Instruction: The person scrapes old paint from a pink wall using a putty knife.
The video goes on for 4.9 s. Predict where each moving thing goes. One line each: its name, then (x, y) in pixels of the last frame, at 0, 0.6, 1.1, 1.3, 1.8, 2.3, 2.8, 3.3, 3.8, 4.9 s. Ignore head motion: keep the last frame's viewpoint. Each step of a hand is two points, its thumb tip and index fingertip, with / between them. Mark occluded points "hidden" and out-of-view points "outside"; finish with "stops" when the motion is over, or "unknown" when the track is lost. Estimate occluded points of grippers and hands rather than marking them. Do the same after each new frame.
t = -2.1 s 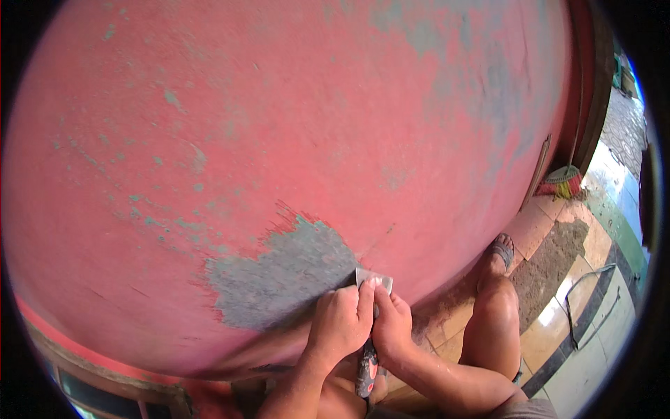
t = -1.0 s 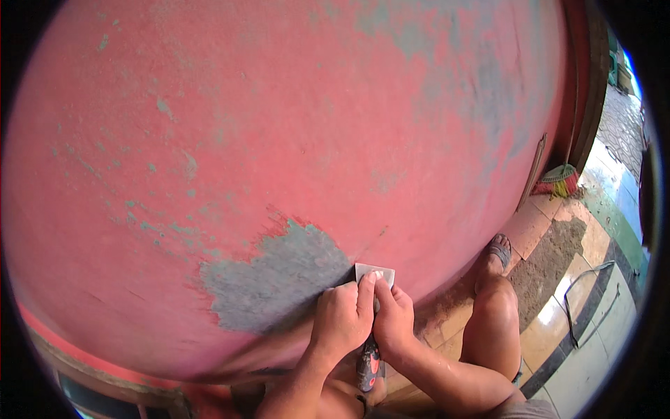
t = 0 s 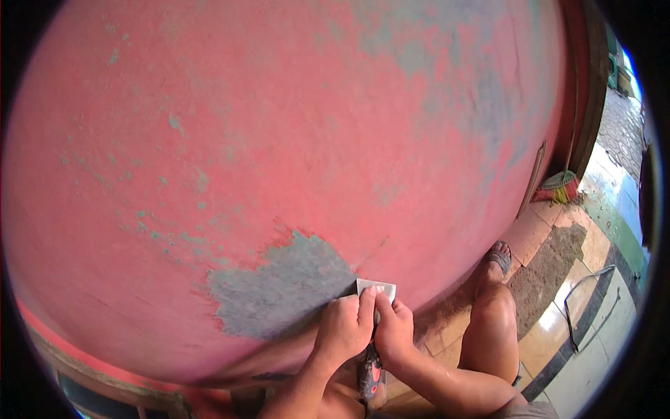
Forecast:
putty knife with black and orange handle: (375, 325) (373, 318) (377, 322) (373, 317) (373, 314) (375, 320) (374, 313) (380, 319) (378, 318) (391, 310)
left hand: (374, 287)/(367, 312) (369, 282)/(366, 306) (372, 285)/(370, 309) (366, 285)/(364, 309) (366, 281)/(367, 292) (368, 282)/(366, 300) (364, 277)/(369, 295) (377, 280)/(372, 306) (373, 282)/(369, 308) (377, 279)/(386, 296)
right hand: (384, 284)/(371, 297) (379, 278)/(369, 289) (381, 281)/(373, 293) (376, 279)/(366, 290) (376, 275)/(368, 286) (380, 280)/(371, 294) (377, 274)/(368, 286) (386, 279)/(376, 290) (382, 281)/(373, 293) (391, 271)/(387, 277)

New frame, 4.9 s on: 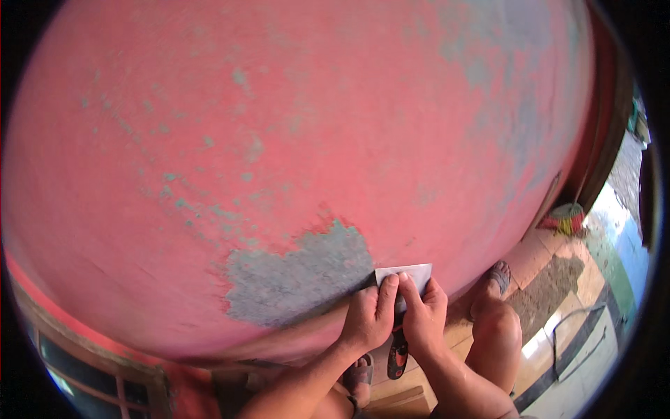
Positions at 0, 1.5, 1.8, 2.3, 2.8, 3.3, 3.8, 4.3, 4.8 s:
putty knife with black and orange handle: (400, 312) (422, 292) (431, 303) (410, 295) (410, 305) (411, 306) (404, 310) (395, 297) (401, 311)
left hand: (391, 279)/(395, 297) (396, 266)/(420, 263) (410, 279)/(428, 281) (393, 272)/(410, 276) (395, 274)/(407, 285) (395, 272)/(410, 282) (391, 271)/(401, 282) (376, 263)/(394, 274) (391, 273)/(407, 280)
right hand: (406, 273)/(400, 279) (416, 246)/(418, 248) (426, 266)/(427, 266) (407, 261)/(410, 260) (405, 265)/(408, 269) (407, 265)/(409, 270) (406, 266)/(407, 272) (395, 254)/(398, 261) (404, 268)/(404, 275)

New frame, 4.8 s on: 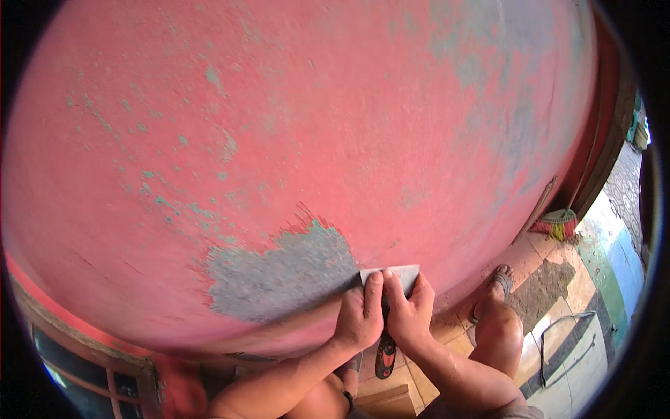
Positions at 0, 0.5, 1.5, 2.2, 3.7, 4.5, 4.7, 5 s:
putty knife with black and orange handle: (385, 313) (386, 308) (385, 310) (382, 305) (385, 314) (383, 313) (380, 305) (380, 301)
left hand: (376, 275)/(392, 282) (374, 275)/(387, 286) (370, 274)/(385, 283) (370, 273)/(386, 285) (374, 271)/(388, 279) (369, 274)/(388, 281) (364, 269)/(386, 277) (366, 266)/(383, 278)

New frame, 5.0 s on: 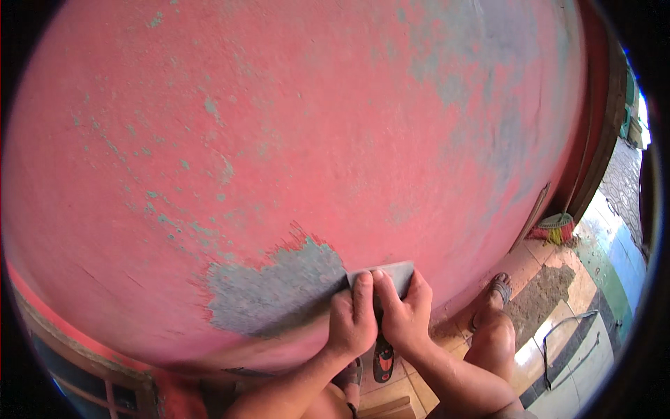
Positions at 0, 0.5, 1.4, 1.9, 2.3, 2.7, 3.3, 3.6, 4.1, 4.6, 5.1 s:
putty knife with black and orange handle: (379, 313) (384, 320) (383, 319) (381, 323) (383, 324) (380, 315) (380, 318) (383, 318) (382, 319) (386, 322) (386, 327)
left hand: (364, 280)/(382, 292) (371, 278)/(384, 295) (365, 281)/(384, 287) (367, 281)/(386, 287) (368, 282)/(386, 290) (363, 289)/(380, 297) (366, 288)/(385, 296) (371, 285)/(386, 297) (370, 284)/(389, 297) (374, 285)/(392, 289) (377, 288)/(389, 303)

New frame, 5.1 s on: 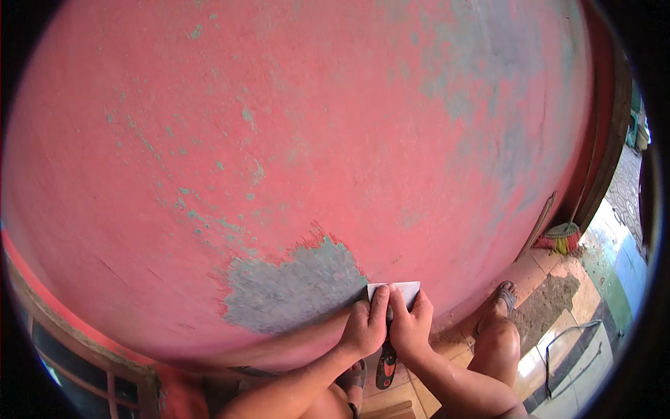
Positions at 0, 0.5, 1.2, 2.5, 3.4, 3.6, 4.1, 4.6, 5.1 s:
putty knife with black and orange handle: (389, 327) (392, 325) (425, 313) (546, 282) (510, 294) (493, 301) (452, 327) (411, 320) (397, 323)
left hand: (382, 288)/(393, 304) (381, 285)/(392, 303) (393, 300)/(384, 321) (354, 309)/(364, 287) (342, 367)/(350, 349) (351, 362)/(357, 345) (386, 357)/(388, 324) (403, 294)/(408, 299) (382, 291)/(398, 296)
right hand: (393, 286)/(394, 291) (396, 281)/(395, 288) (431, 262)/(426, 269) (571, 226)/(557, 228) (534, 237)/(516, 242) (512, 248)/(503, 252) (464, 280)/(451, 282) (422, 257)/(409, 266) (400, 282)/(397, 290)

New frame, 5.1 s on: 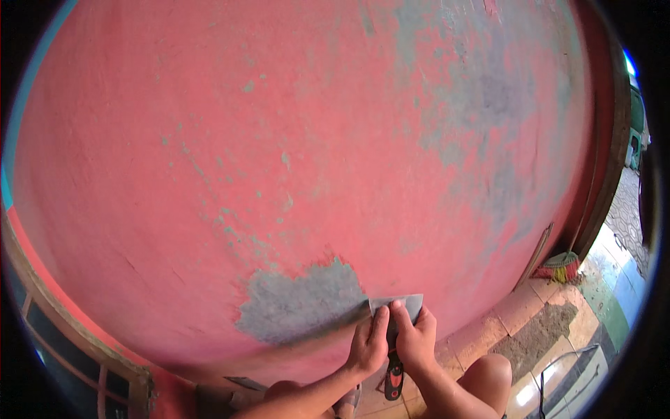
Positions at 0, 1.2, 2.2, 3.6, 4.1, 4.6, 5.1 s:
putty knife with black and orange handle: (394, 339) (393, 329) (395, 327) (390, 327) (394, 324) (389, 327) (385, 330)
left hand: (382, 310)/(396, 315) (382, 311)/(392, 324) (385, 306)/(391, 323) (382, 305)/(395, 319) (385, 303)/(396, 319) (378, 297)/(389, 321) (376, 309)/(381, 325)
right hand: (399, 302)/(395, 310) (395, 293)/(394, 298) (395, 291)/(395, 299) (395, 291)/(394, 299) (397, 287)/(397, 295) (391, 288)/(390, 295) (388, 298)/(389, 302)

